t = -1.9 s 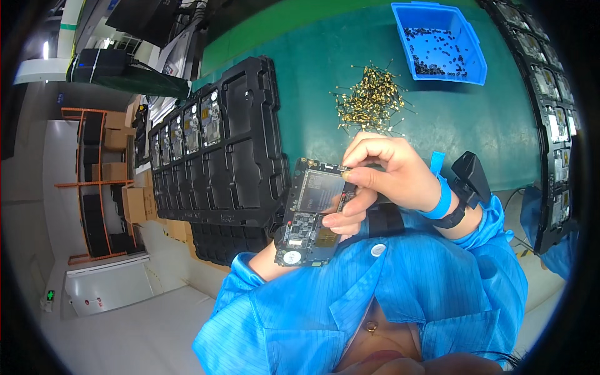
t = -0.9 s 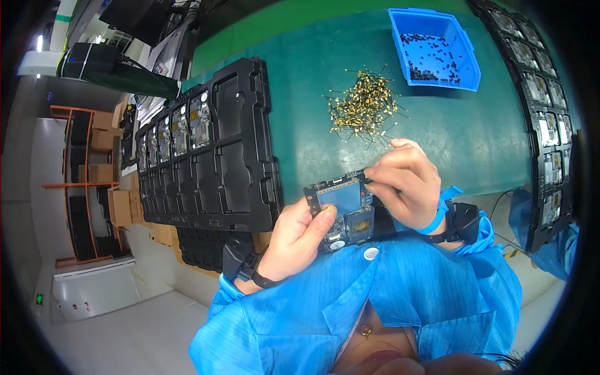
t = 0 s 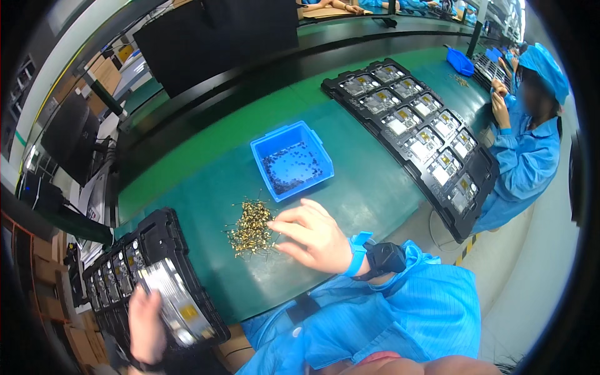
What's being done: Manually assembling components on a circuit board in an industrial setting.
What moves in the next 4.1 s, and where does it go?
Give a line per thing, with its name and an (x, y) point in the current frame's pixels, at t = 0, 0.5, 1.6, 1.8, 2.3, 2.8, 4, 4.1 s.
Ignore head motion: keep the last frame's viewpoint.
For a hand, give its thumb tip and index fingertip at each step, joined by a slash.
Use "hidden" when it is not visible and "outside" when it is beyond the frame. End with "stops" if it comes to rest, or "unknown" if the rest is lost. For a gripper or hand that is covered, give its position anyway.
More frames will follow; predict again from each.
black circuit board with metal shields: (178, 303) (171, 170) stops
black circuit board with metal shields: (136, 262) (136, 262) (136, 262) (135, 260) (133, 258) (126, 275) (267, 293) (267, 293)
left hand: (158, 292)/(161, 279) (164, 180)/(160, 176) (196, 183)/(186, 176) (174, 186)/(163, 173) (157, 267)/(134, 262) (120, 261)/(124, 256) (254, 294)/(257, 287) (254, 294)/(257, 286)
right hand: (280, 250)/(271, 229) (262, 241)/(259, 237) (269, 247)/(263, 245) (276, 245)/(269, 242) (273, 249)/(267, 248) (274, 240)/(269, 239) (279, 251)/(268, 268) (279, 252)/(268, 268)

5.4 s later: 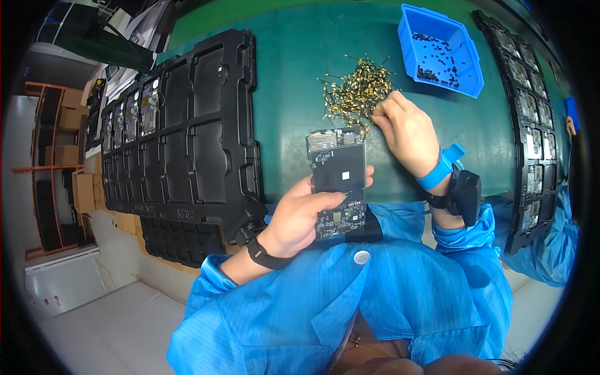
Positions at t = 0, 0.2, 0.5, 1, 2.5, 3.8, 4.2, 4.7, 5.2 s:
black circuit board with metal shields: (338, 184) (330, 181) (319, 176) (329, 172) (338, 186) (342, 194) (345, 196) (342, 194) (339, 189)
short black antenna cable with gold connectors: hidden hidden hidden hidden (386, 102) (355, 178) (354, 179) (363, 179) (365, 173)
left hand: (344, 199)/(361, 165) (336, 195)/(352, 162) (328, 187)/(340, 153) (321, 189)/(331, 153) (333, 186)/(306, 139) (344, 183)/(347, 172) (351, 188)/(354, 178) (343, 189)/(336, 182) (336, 184)/(324, 167)
right hand: (378, 119)/(382, 116) (379, 121)/(383, 116) (369, 140)/(372, 129) (370, 139)/(368, 131) (385, 107)/(390, 108) (361, 177)/(363, 154) (359, 183)/(359, 175) (368, 178)/(368, 174) (370, 171)/(368, 168)

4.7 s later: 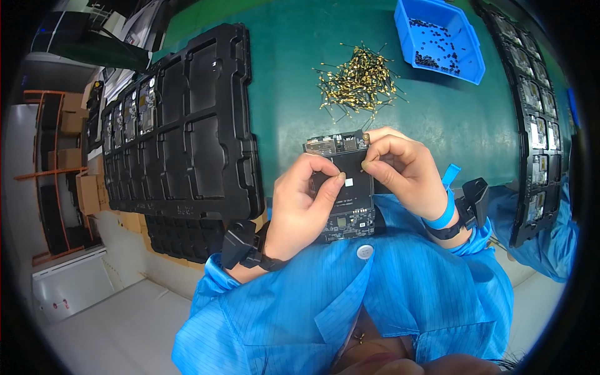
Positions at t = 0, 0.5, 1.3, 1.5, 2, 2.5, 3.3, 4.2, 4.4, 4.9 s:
black circuit board with metal shields: (341, 186) (337, 180) (333, 163) (340, 149) (329, 191) (333, 181) (331, 182) (329, 220) (339, 183) (320, 169)
short black antenna cable with gold connectors: (363, 169) (364, 163) hidden hidden hidden (362, 163) hidden hidden hidden (348, 189)
left hand: (342, 180)/(335, 173) (334, 175)/(322, 158) (288, 160)/(335, 149) (262, 155)/(323, 145) (344, 186)/(335, 155) (340, 161)/(335, 137) (329, 158)/(328, 139) (319, 164)/(352, 159) (311, 161)/(351, 158) (304, 151)/(302, 134)
right hand: (367, 168)/(368, 164) (369, 161)/(367, 157) (372, 152)/(372, 151) (379, 138)/(380, 139) (358, 168)/(359, 164) (364, 164)/(363, 160) (370, 159)/(369, 159) (363, 201)/(368, 198) (368, 180)/(372, 176) (350, 194)/(352, 192)

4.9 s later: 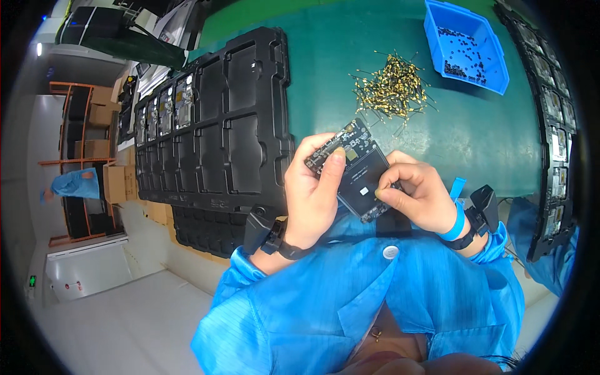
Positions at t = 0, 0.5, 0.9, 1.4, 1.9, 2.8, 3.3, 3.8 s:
black circuit board with metal shields: (354, 171) (371, 144) (344, 174) (368, 189) (373, 199) (376, 199) stops
short black antenna cable with gold connectors: (380, 191) (390, 170) (396, 163) (405, 153) (397, 161) stops
left hand: (341, 153)/(339, 136) (367, 175)/(311, 114) (329, 163)/(325, 112) (369, 166)/(371, 156) (384, 178)/(382, 157) (387, 178)/(385, 161) unknown
right hand: (380, 196)/(383, 194) (392, 177)/(395, 170) (390, 216)/(394, 209) (404, 160)/(402, 160) (402, 161)/(403, 159) (401, 165)/(402, 163) (403, 169)/(406, 165) (404, 169)/(406, 165)

